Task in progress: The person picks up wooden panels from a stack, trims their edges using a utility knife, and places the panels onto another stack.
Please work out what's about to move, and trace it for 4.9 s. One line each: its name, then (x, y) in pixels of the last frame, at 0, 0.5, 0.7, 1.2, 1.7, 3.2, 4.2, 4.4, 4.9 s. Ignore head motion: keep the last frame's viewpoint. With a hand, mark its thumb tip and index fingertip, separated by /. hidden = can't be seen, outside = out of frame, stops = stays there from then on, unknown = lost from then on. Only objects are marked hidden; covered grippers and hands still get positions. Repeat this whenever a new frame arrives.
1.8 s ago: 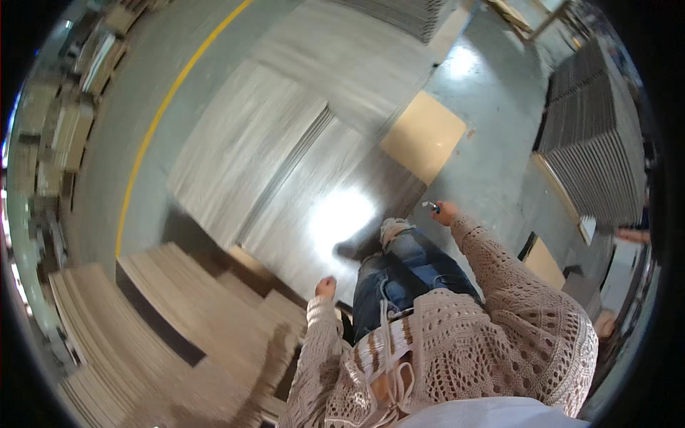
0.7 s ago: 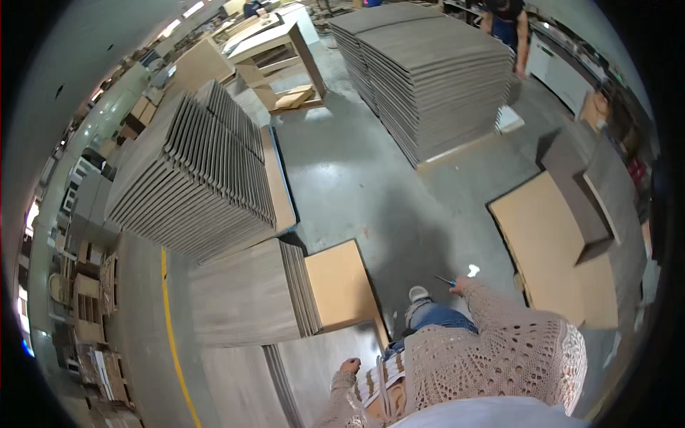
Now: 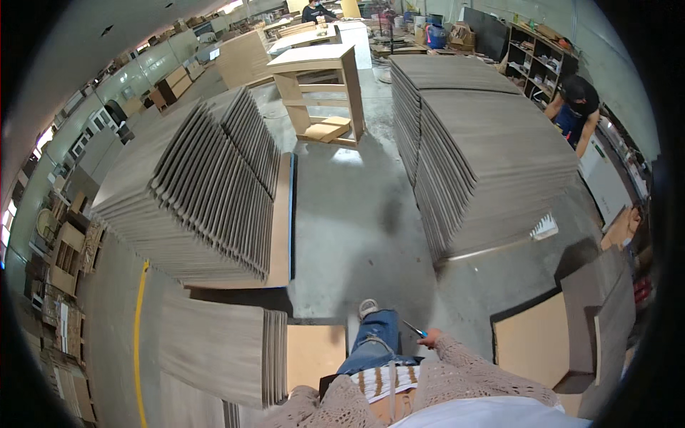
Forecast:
blue-handled utility knife: (420, 333) (433, 232) (408, 203) (309, 127) (242, 108) (205, 131) (143, 140) stops
grey wood-grain panel: (141, 155) (141, 155) (141, 155) (141, 155) (141, 155) (157, 155) (165, 193) (166, 199) (170, 218)
left hand: (318, 372)/(315, 373) (313, 199)/(312, 198) (284, 166)/(284, 165) (215, 139)/(213, 138) (191, 114)/(185, 109) (208, 113)/(197, 111) (256, 135)/(236, 143) (233, 154)/(227, 169) (185, 222)/(206, 234)
right hand: (415, 344)/(424, 343) (423, 236)/(427, 239) (407, 216)/(412, 216) (304, 133)/(308, 134) (240, 109)/(241, 113) (209, 131)/(206, 131) (148, 141)/(148, 141) stops

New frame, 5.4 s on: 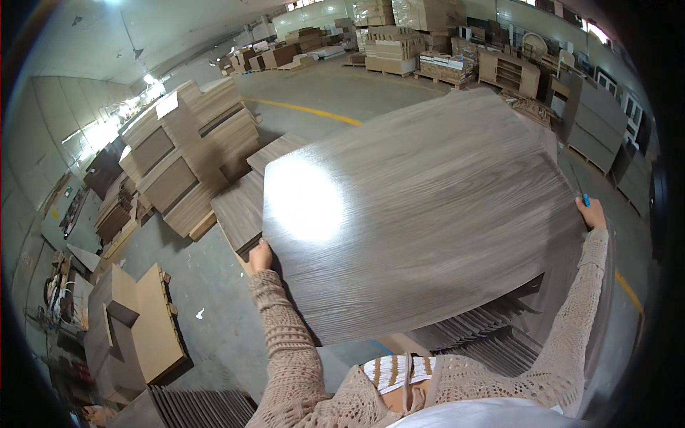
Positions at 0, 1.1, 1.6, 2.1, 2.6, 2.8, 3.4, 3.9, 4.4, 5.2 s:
grey wood-grain panel: (417, 216) (560, 350) hidden hidden hidden hidden hidden hidden hidden hidden
left hand: (263, 238)/(265, 248) (335, 302)/(347, 297) (495, 300)/(487, 297) (576, 363)/(569, 359) unknown

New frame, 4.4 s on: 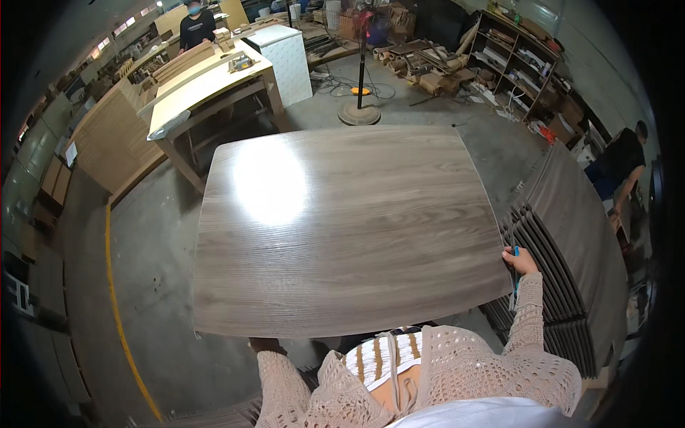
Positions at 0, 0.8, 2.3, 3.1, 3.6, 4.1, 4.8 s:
blue-handled utility knife: (516, 251) (512, 247) (520, 283) (523, 278) (524, 277) (510, 281) (513, 311)
grey wood-grain panel: (345, 227) (358, 244) (427, 280) (427, 280) (427, 280) (427, 280) (414, 269)
right hand: (503, 256)/(505, 253) (502, 251)/(504, 245) (525, 288)/(522, 280) (529, 281)/(528, 272) (526, 280)/(528, 271) (502, 283)/(499, 283) (513, 317)/(514, 304)

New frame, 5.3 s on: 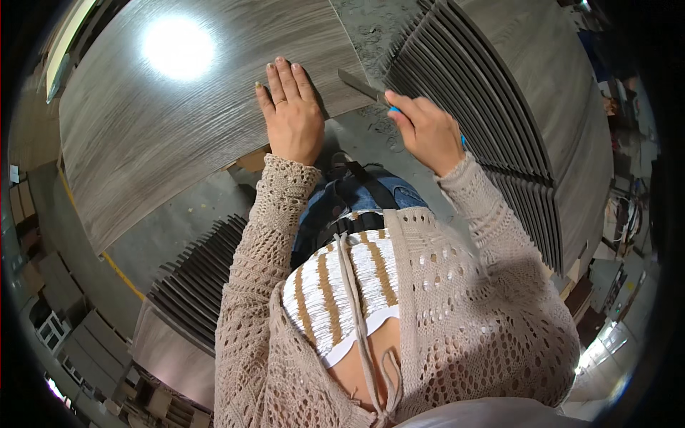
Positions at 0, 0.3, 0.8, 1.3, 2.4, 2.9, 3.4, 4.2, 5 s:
blue-handled utility knife: (390, 104) (372, 41) outside (363, 1) (370, 132) (380, 101) (406, 76) (434, 28) (419, 17)
grey wood-grain panel: (209, 86) (209, 86) (209, 86) (195, 56) (238, 54) (236, 56) (252, 48) (252, 48) (225, 61)
left hand: (303, 100)/(293, 64) (311, 98)/(301, 63) (321, 108)/(309, 74) (240, 124)/(219, 108) (169, 127)/(166, 108) (360, 111)/(333, 59) (359, 106)/(367, 62) (351, 118)/(366, 75) (304, 209)/(311, 171)
right hand: (393, 116)/(391, 98) (375, 46)/(373, 35) outside (337, 2)/(354, 11) (346, 131)/(358, 143) (380, 114)/(388, 96) (405, 84)/(410, 77) (431, 30)/(437, 28) (403, 16)/(412, 29)

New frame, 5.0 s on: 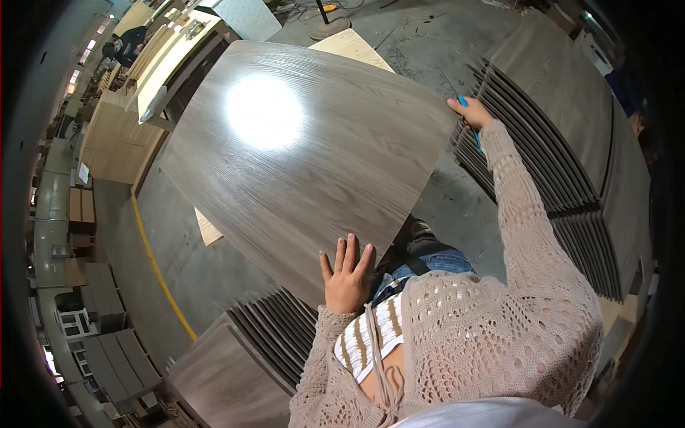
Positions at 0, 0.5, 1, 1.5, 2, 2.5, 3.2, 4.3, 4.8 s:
blue-handled utility knife: (461, 101) (477, 182) (461, 218) (470, 191) (480, 211) (465, 176) (472, 218) (472, 211) (463, 200)
grey wood-grain panel: (305, 155) (327, 167) (324, 178) (317, 176) stops
left hand: (363, 277)/(370, 248) (343, 287)/(336, 244) (420, 203)/(423, 170) (426, 204)/(427, 171) (419, 205)/(420, 172) (410, 216)/(411, 185) (410, 227)/(404, 191) (401, 221)/(397, 189) (402, 222)/(402, 193)
right hand: (448, 101)/(458, 113) (463, 179)/(471, 181) (456, 226)/(465, 216) (471, 197)/(477, 190) (478, 220)/(483, 207) (465, 184)/(464, 171) (471, 226)/(470, 211) (471, 221)/(471, 205) (464, 210)/(463, 196)

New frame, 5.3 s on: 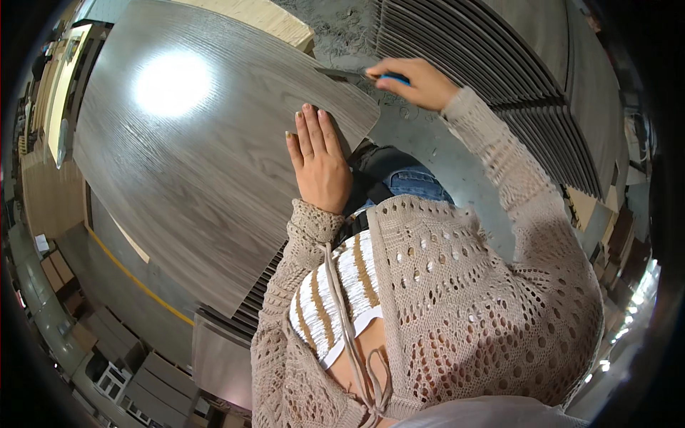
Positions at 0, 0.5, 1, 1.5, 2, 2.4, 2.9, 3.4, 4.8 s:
blue-handled utility knife: (378, 76) (376, 98) (406, 104) (401, 106) (351, 77) (379, 88) (352, 74) (383, 90) (367, 39)
grey wood-grain panel: (214, 131) (214, 131) (214, 131) (214, 131) (214, 131) (214, 131) (214, 131) (214, 131) (226, 109)
left hand: (331, 148)/(320, 112) (333, 153)/(326, 119) (337, 157)/(329, 123) (335, 155)/(329, 124) (341, 153)/(330, 122) (258, 124)/(230, 99) (263, 125)/(228, 99) (254, 125)/(213, 109) (203, 236)/(187, 248)
right hand: (381, 87)/(374, 74) (381, 107)/(374, 91) (410, 114)/(403, 98) (408, 118)/(400, 103) (357, 83)/(351, 71) (387, 98)/(379, 85) (357, 84)/(351, 69) (392, 99)/(383, 83) (350, 53)/(364, 56)

